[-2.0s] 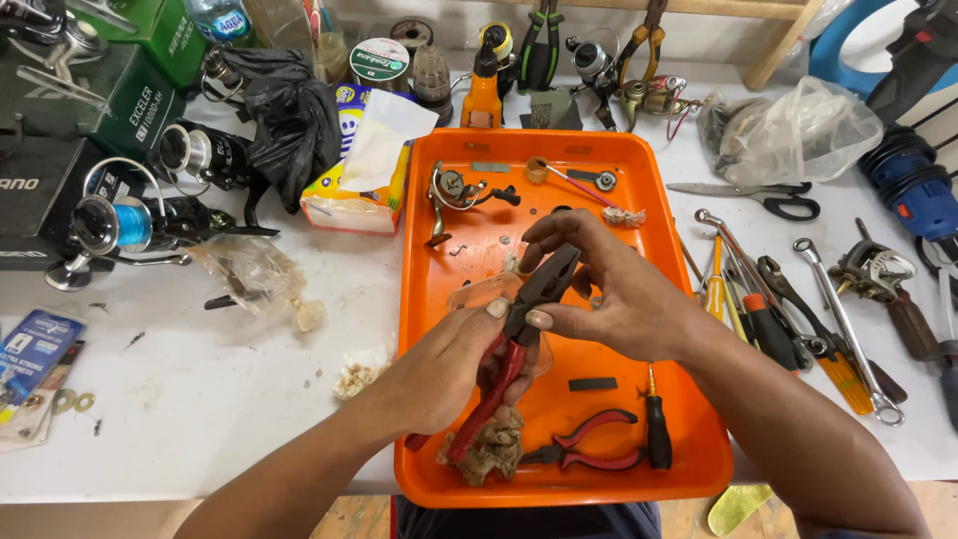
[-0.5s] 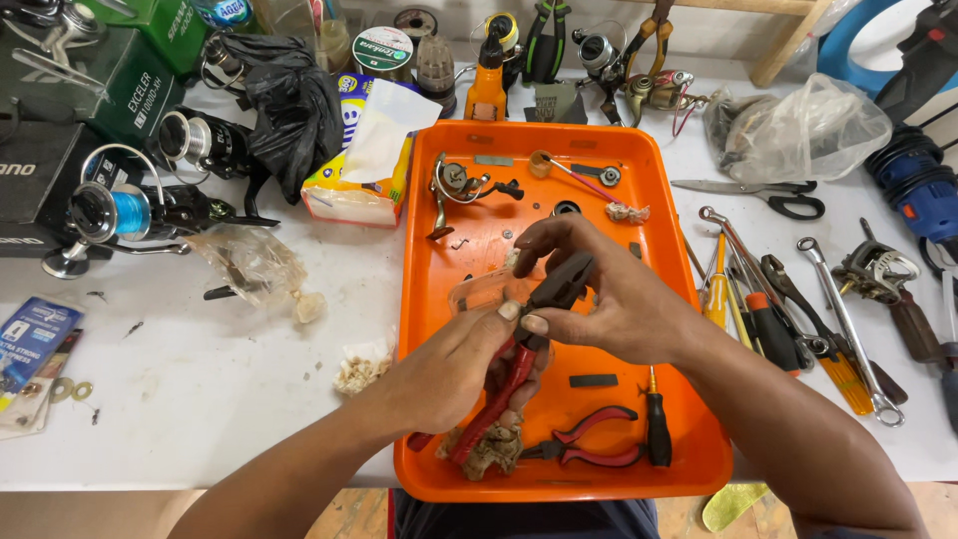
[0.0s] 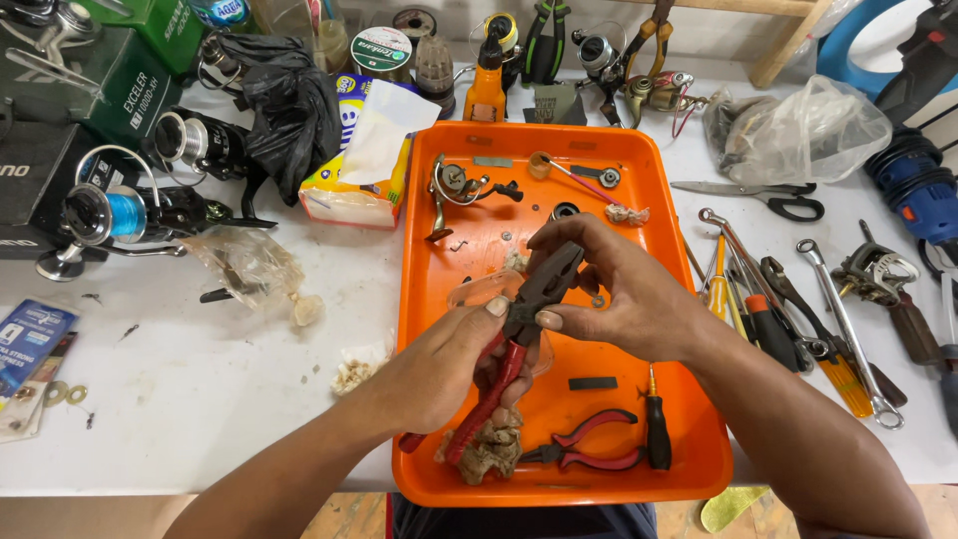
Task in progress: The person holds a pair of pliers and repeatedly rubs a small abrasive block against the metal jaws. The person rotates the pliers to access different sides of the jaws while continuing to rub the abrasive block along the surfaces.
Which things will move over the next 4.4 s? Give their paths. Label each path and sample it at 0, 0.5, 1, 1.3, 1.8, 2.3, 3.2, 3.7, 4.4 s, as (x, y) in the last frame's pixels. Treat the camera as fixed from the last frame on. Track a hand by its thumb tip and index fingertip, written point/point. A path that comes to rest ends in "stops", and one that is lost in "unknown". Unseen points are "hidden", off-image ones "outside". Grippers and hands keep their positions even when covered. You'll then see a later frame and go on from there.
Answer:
large red-handled combination pliers: (513, 337) (516, 343) (511, 325) (503, 325) (507, 329) (508, 318) (521, 332) stops
left hand: (507, 297)/(534, 375) (519, 302)/(532, 395) (510, 285)/(547, 361) (496, 290)/(539, 351) (503, 289)/(524, 346) (492, 284)/(526, 361) (523, 296)/(537, 380) (522, 295)/(544, 375) (520, 297)/(547, 376)
right hand: (541, 312)/(536, 250) (532, 323)/(525, 280) (566, 296)/(567, 285) (560, 319)/(559, 335) (587, 352)/(595, 362) (556, 299)/(558, 296) (533, 307)/(541, 275) (539, 312)/(533, 291) (527, 316)/(524, 298)

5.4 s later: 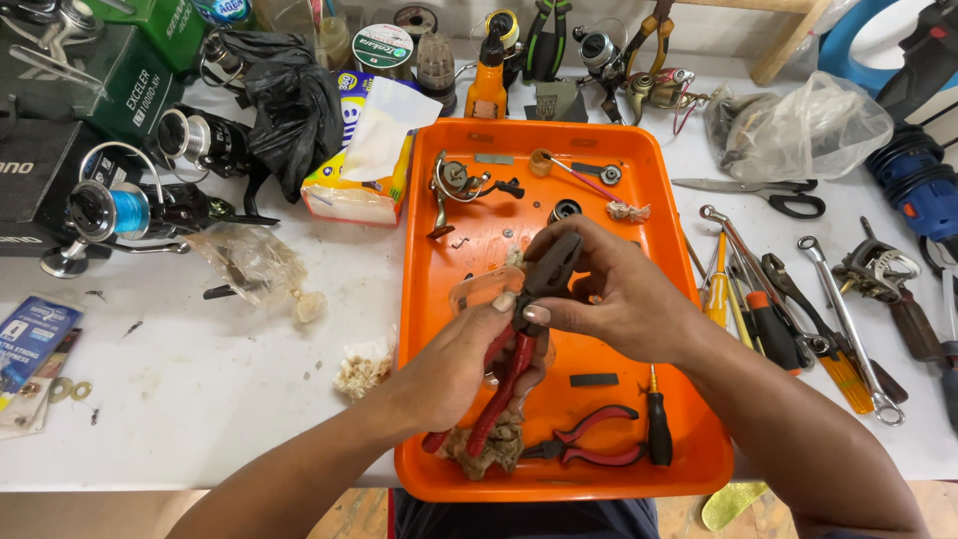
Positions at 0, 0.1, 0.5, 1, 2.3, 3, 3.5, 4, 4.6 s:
right hand: (528, 313)/(528, 257) (534, 311)/(536, 257) (523, 310)/(519, 271) (528, 310)/(529, 261) (523, 320)/(522, 272) (531, 310)/(534, 260) (530, 317)/(530, 271) (521, 322)/(518, 283) (516, 322)/(517, 283)

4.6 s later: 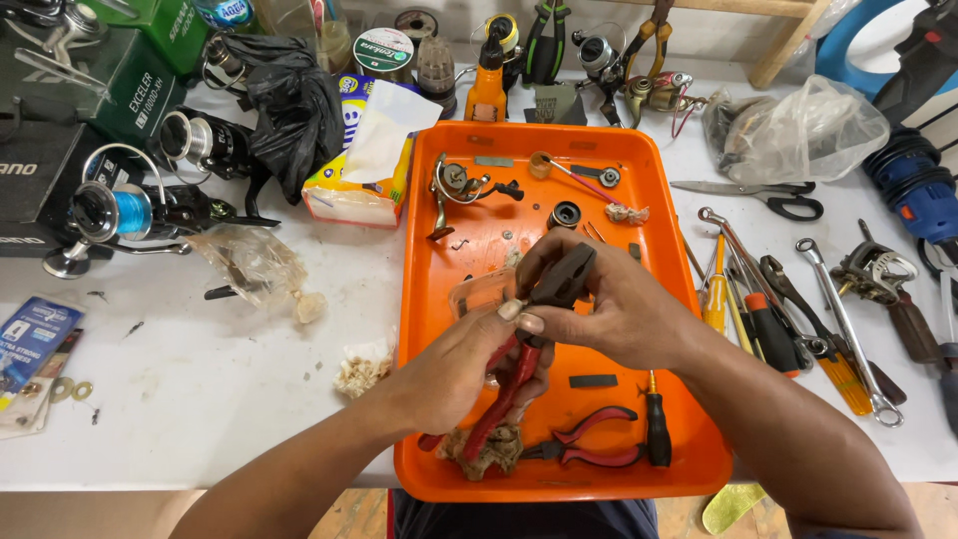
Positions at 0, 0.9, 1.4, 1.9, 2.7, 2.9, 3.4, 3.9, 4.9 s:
right hand: (515, 322)/(516, 283) (518, 323)/(518, 280) (527, 323)/(531, 276) (531, 318)/(533, 270) (517, 325)/(515, 289) (529, 315)/(528, 277) (528, 325)/(526, 275) (512, 326)/(507, 286) (526, 329)/(522, 280)

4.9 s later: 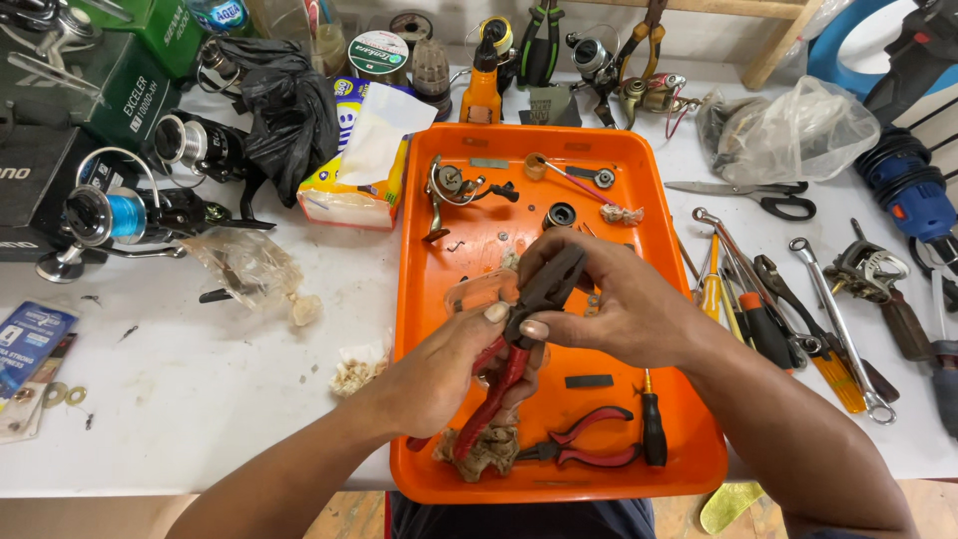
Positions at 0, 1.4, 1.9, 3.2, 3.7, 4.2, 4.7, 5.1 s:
large red-handled combination pliers: (515, 337) (521, 338) (514, 331) (520, 339) (520, 342) (506, 317) stops
small dark gray abrasive piece: (521, 319) (525, 313) (521, 311) (525, 318) (525, 319) (524, 298) stops
left hand: (506, 312)/(547, 380) (511, 311)/(546, 373) (505, 305)/(547, 373) (511, 300)/(535, 371) (512, 305)/(530, 375) (492, 283)/(540, 349) (495, 285)/(558, 350) (505, 290)/(522, 345)
right hand: (521, 330)/(517, 281) (517, 325)/(512, 287) (523, 319)/(523, 279) (521, 321)/(515, 292) (514, 323)/(511, 298) (547, 295)/(549, 279) (570, 283)/(532, 295) (552, 288)/(547, 257)

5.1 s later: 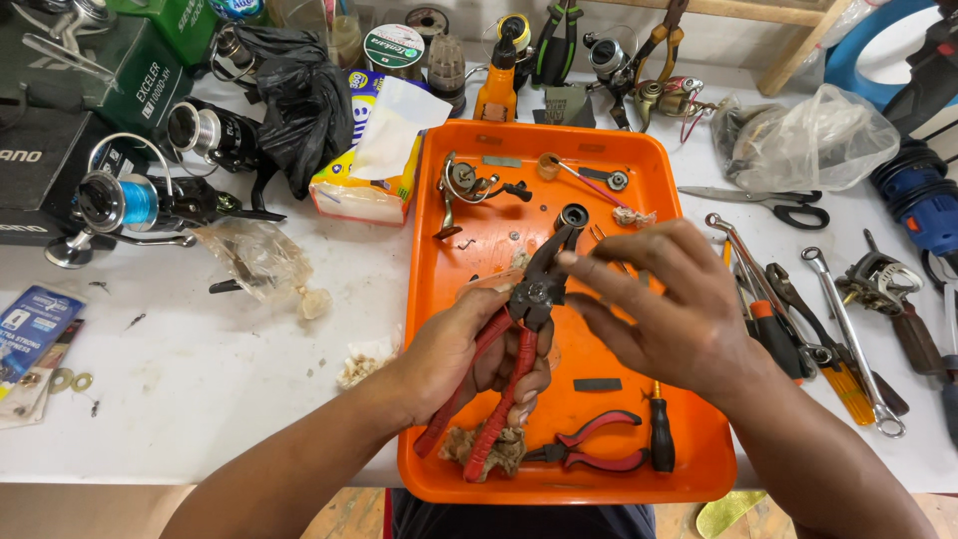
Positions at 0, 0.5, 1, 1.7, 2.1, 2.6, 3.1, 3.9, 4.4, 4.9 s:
large red-handled combination pliers: (522, 317) (526, 325) (523, 325) (536, 333) (543, 317) (543, 298) (547, 311) (537, 310) (540, 317) (540, 319)
small dark gray abrasive piece: (536, 302) (535, 304) (537, 309) (538, 312) (547, 297) (548, 277) (548, 291) (544, 294) stops
left hand: (519, 290)/(535, 347) (518, 291)/(547, 365) (514, 299)/(555, 369) (523, 300)/(557, 377) (537, 288)/(570, 351) (535, 257)/(546, 333) (548, 271)/(544, 340) (540, 273)/(532, 346) (540, 274)/(539, 340) (529, 277)/(540, 347)
right hand: (569, 291)/(566, 259) (543, 300)/(545, 282) (551, 317)/(549, 284) (536, 324)/(537, 295) (553, 303)/(555, 282) (561, 278)/(571, 211) (547, 296)/(562, 255) (557, 296)/(557, 254) (545, 306)/(568, 261) (547, 305)/(567, 260)

